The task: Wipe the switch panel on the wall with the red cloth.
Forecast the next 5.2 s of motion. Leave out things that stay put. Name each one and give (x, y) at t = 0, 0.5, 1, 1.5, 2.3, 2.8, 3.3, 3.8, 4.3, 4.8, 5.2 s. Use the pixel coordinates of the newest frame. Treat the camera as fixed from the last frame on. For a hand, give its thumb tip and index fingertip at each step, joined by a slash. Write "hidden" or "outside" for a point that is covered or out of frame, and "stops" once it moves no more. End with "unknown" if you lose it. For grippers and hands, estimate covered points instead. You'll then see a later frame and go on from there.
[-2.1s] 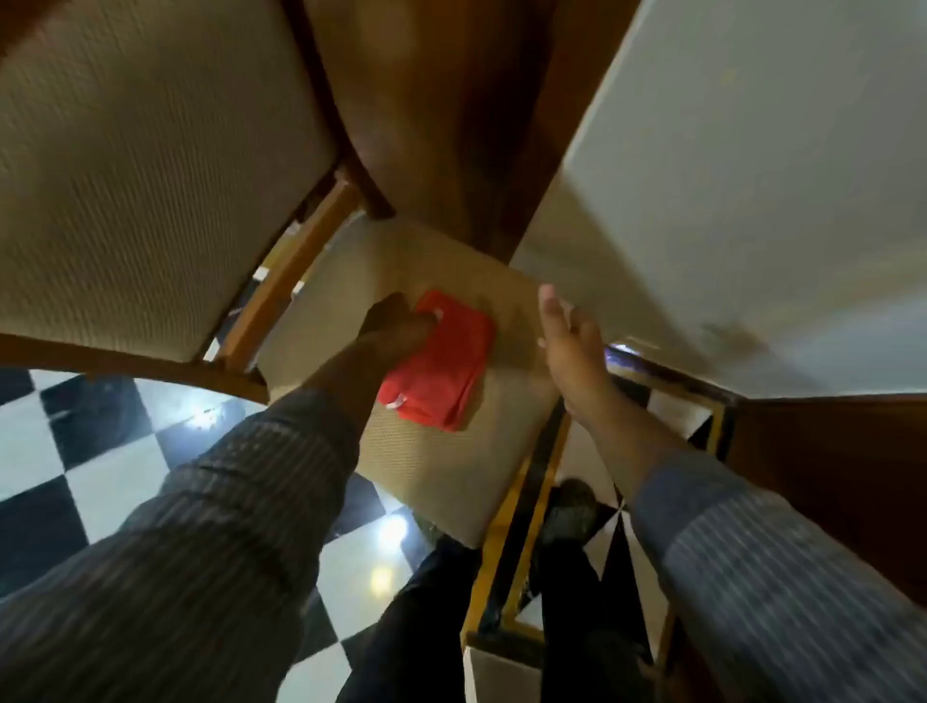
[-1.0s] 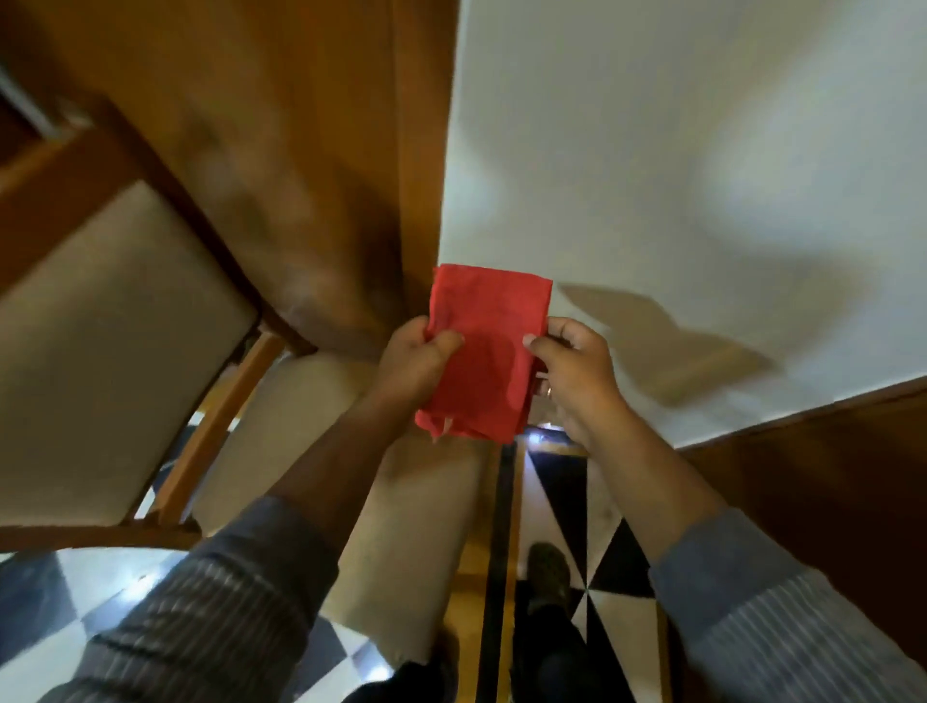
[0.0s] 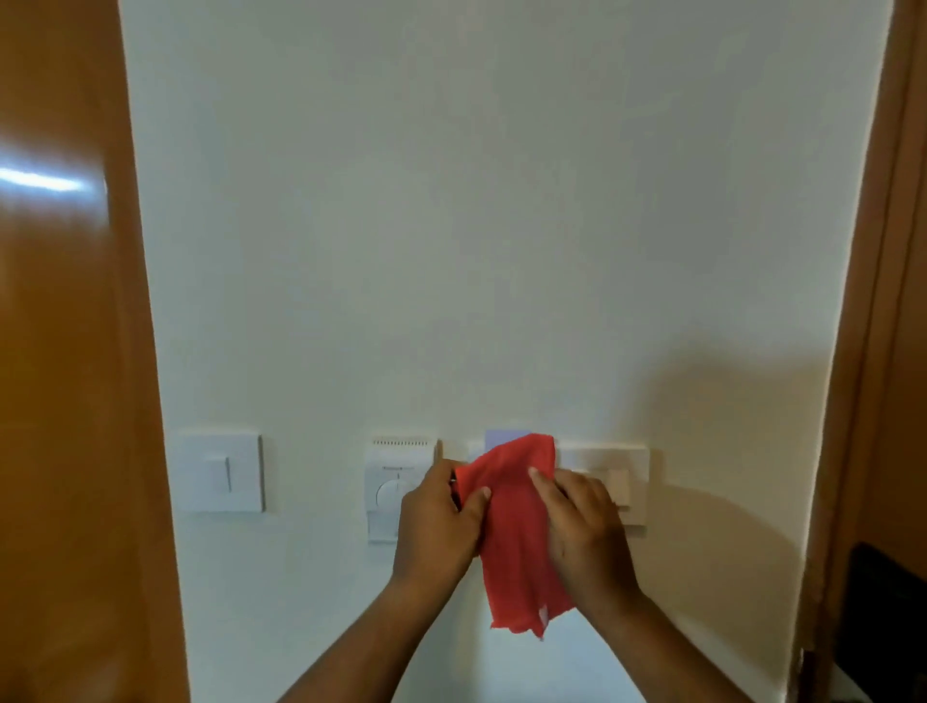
red cloth: (516, 530) (525, 516) (511, 498) (509, 505) (510, 520) (531, 523) (518, 533) (510, 528) (521, 527) (517, 520) (518, 515)
left hand: (481, 489)/(479, 491) (465, 441)/(441, 446) (465, 336)/(451, 249) stops
right hand: (559, 497)/(545, 470) (490, 515)/(497, 465) (458, 514)/(458, 453) (472, 515)/(468, 464) (473, 538)/(455, 485) (505, 538)/(470, 505) (497, 546)/(461, 515) (490, 547)/(464, 505) (501, 546)/(478, 497) (491, 544)/(472, 485) (490, 542)/(481, 472)

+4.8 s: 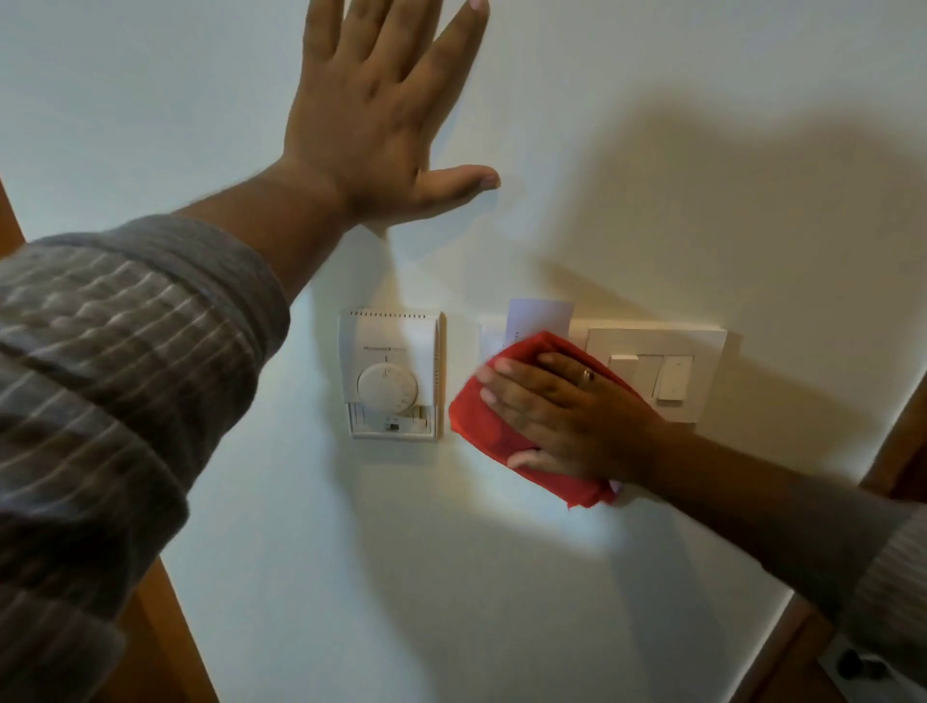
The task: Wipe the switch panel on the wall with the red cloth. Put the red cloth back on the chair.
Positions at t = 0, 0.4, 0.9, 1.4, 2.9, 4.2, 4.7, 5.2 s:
red cloth: (546, 417) (548, 412) (556, 419) (546, 424) (529, 397) (453, 433) (129, 622) outside
left hand: (493, 158)/outside (490, 160)/outside (492, 161)/outside (495, 164)/outside (492, 148)/outside (490, 405)/(462, 355) (82, 498)/(136, 540) outside
right hand: (505, 441)/(485, 372) (504, 440)/(498, 357) (517, 447)/(506, 370) (512, 455)/(482, 383) (473, 437)/(475, 333) (478, 289)/(447, 250) (193, 550)/(204, 559) outside

